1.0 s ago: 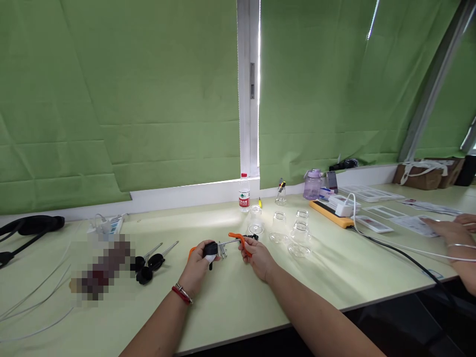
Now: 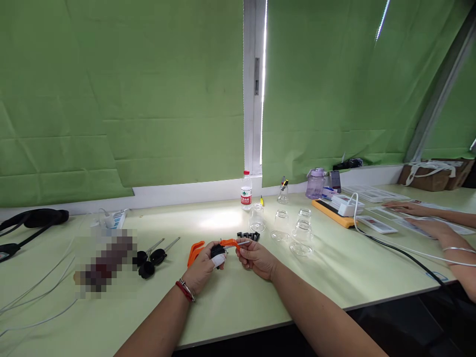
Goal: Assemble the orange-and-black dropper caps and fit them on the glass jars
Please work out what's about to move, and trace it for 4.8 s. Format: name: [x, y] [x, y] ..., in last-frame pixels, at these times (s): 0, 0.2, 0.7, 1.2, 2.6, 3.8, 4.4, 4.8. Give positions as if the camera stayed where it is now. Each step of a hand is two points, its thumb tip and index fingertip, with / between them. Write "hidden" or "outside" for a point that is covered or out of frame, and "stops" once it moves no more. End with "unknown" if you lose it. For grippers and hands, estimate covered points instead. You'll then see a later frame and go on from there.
orange angled lever: [233, 243] [233, 243] [231, 246] [229, 251] [218, 242] [222, 250] [222, 251] [219, 251]
small metal pin: hidden hidden hidden hidden [226, 256] [222, 238] [220, 240] [217, 245]
left hand: [226, 257]/[227, 245] [226, 257]/[227, 246] [227, 258]/[229, 247] [224, 252]/[230, 250] [210, 239]/[217, 243] [219, 245]/[226, 244] [220, 245]/[227, 245] [219, 245]/[224, 249]
right hand: [240, 251]/[237, 243] [240, 251]/[237, 243] [240, 255]/[236, 246] [236, 258]/[231, 250] [231, 271]/[232, 276] [222, 232]/[221, 228] [220, 234]/[219, 232] [217, 241]/[215, 239]

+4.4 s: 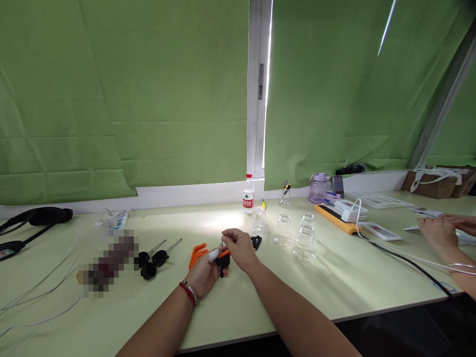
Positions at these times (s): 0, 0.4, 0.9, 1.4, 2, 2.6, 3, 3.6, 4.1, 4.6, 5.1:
black cap body with metal stem: [222, 261] [222, 261] [221, 262] [222, 262] [219, 259] [207, 252] [205, 250] [209, 248] [208, 250] [208, 247] [213, 239]
orange angled lever: [225, 254] [221, 254] [219, 256] [218, 256] [225, 251] [212, 237] [209, 235] [212, 236] [213, 238] [212, 238] [209, 236]
black plastic tube piece: hidden hidden hidden hidden hidden [238, 241] [232, 247] [230, 255] [230, 257] [226, 257] [226, 264]
left hand: [222, 248]/[229, 248] [222, 248]/[227, 251] [223, 249]/[226, 253] [220, 249]/[222, 254] [226, 262]/[227, 259] [213, 245]/[213, 243] [209, 243]/[210, 241] [218, 254]/[215, 244] [221, 256]/[215, 246] [217, 252]/[213, 239] [221, 253]/[209, 226]
right hand: [223, 236]/[222, 234] [220, 244]/[218, 242] [223, 251]/[216, 252] [222, 268]/[217, 258] [229, 253]/[224, 243] [245, 243]/[245, 243] [237, 250]/[240, 251] [234, 258]/[231, 258] [234, 260]/[228, 260] [230, 262]/[225, 263] [222, 262]/[221, 266]

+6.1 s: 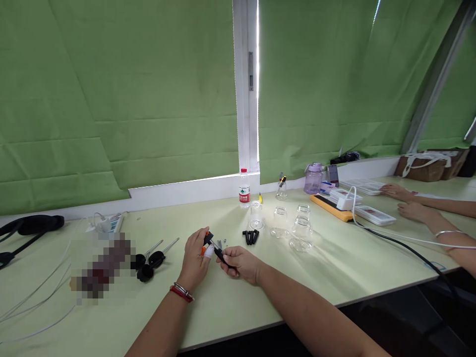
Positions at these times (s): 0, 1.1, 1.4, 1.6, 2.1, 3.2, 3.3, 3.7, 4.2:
black cap body with metal stem: [207, 238] [208, 238] [207, 239] [207, 239] [209, 239] [211, 241] [211, 240] [215, 248] [217, 256]
orange angled lever: [205, 249] [204, 250] [204, 249] [204, 249] [207, 247] hidden hidden hidden [205, 271]
black plastic tube piece: [224, 259] [223, 256] [222, 256] [222, 256] [223, 257] [225, 263] [225, 263] [224, 263] [210, 247]
left hand: [209, 245]/[210, 228] [209, 245]/[210, 230] [209, 245]/[208, 230] [209, 245]/[209, 229] [212, 244]/[210, 229] [230, 268]/[222, 232] [230, 267]/[222, 232] [229, 268]/[221, 233] [210, 239]/[220, 239]
right hand: [222, 256]/[219, 262] [223, 253]/[219, 247] [222, 254]/[218, 248] [222, 254]/[218, 248] [222, 253]/[218, 249] [222, 257]/[223, 265] [223, 256]/[222, 265] [222, 256]/[220, 265] [234, 248]/[227, 244]

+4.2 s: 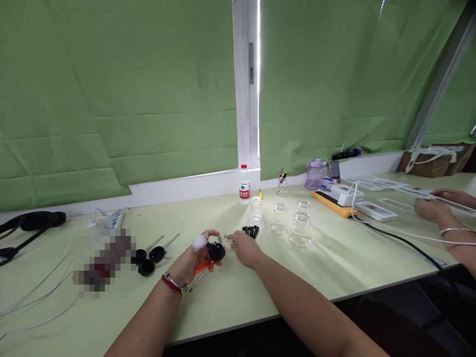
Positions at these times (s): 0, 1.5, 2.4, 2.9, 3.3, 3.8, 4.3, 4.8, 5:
black cap body with metal stem: [216, 252] hidden [221, 262] stops
black plastic tube piece: [209, 243] hidden [221, 249] stops
small metal pin: [227, 238] [225, 242] [224, 248] stops
right hand: [233, 243]/[227, 240] [227, 244]/[224, 241] [223, 252]/[224, 250] [223, 254]/[224, 250] [224, 256]/[225, 248] stops

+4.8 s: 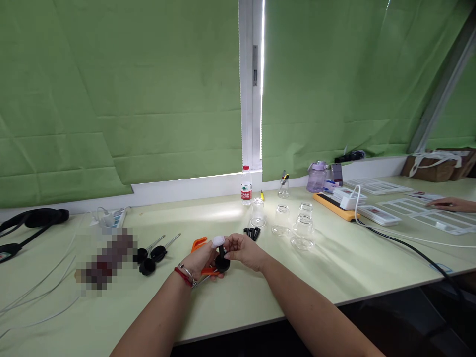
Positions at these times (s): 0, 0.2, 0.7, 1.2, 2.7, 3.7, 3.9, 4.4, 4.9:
black cap body with metal stem: [222, 264] [222, 264] [222, 263] hidden [210, 223] [220, 222] stops
orange angled lever: [210, 271] [210, 271] [209, 270] hidden [213, 231] [219, 221] [226, 218] stops
black plastic tube piece: [222, 250] [222, 250] [221, 249] hidden [224, 234] [237, 228] stops
black cap body with metal stem: [158, 254] [158, 254] [158, 254] [158, 254] [158, 254] [155, 251] [154, 252] [159, 254] [174, 241]
orange angled lever: hidden hidden hidden hidden hidden [197, 253] [194, 256] [198, 254] [214, 242]
right hand: [225, 259]/[228, 250] [225, 259]/[227, 250] [225, 258]/[227, 250] [226, 257]/[227, 248] [224, 235]/[227, 242] [228, 234]/[223, 228] [195, 259]/[193, 256] [198, 265]/[199, 257] [211, 243]/[212, 236]

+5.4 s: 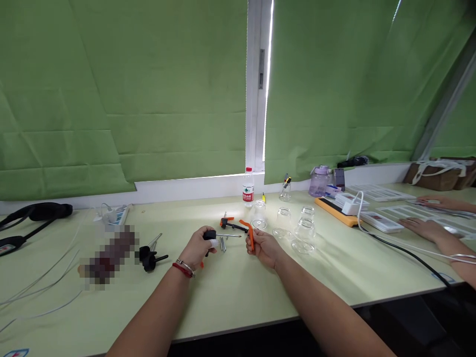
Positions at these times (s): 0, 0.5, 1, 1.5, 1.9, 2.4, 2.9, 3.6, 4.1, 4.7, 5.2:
black cap body with metal stem: [210, 235] [212, 240] [214, 242] [217, 244] [218, 245] [223, 252] [224, 255] [204, 238] [204, 240] [212, 245] [216, 248]
orange angled lever: [250, 232] [245, 238] [246, 236] [248, 233] [242, 241] [236, 247] [233, 250] [212, 230] [212, 232] [216, 236] [224, 240]
small metal pin: hidden hidden hidden hidden hidden hidden hidden [227, 245] [229, 254] [215, 262] [219, 231]
left hand: [218, 241]/[215, 233] [222, 245]/[218, 237] [225, 248]/[220, 239] [227, 248]/[224, 239] [230, 251]/[226, 235] [231, 258]/[233, 241] [223, 240]/[234, 245] [203, 229]/[208, 231] [204, 230]/[209, 232] [213, 233]/[220, 236] [217, 236]/[225, 237]
right hand: [250, 232]/[251, 235] [245, 239]/[244, 242] [246, 239]/[246, 241] [248, 241]/[248, 239] [244, 242]/[242, 247] [240, 248]/[243, 254] [238, 250]/[241, 258] [232, 253]/[224, 249] [239, 266]/[236, 270] [221, 258]/[218, 263] [222, 227]/[220, 230]

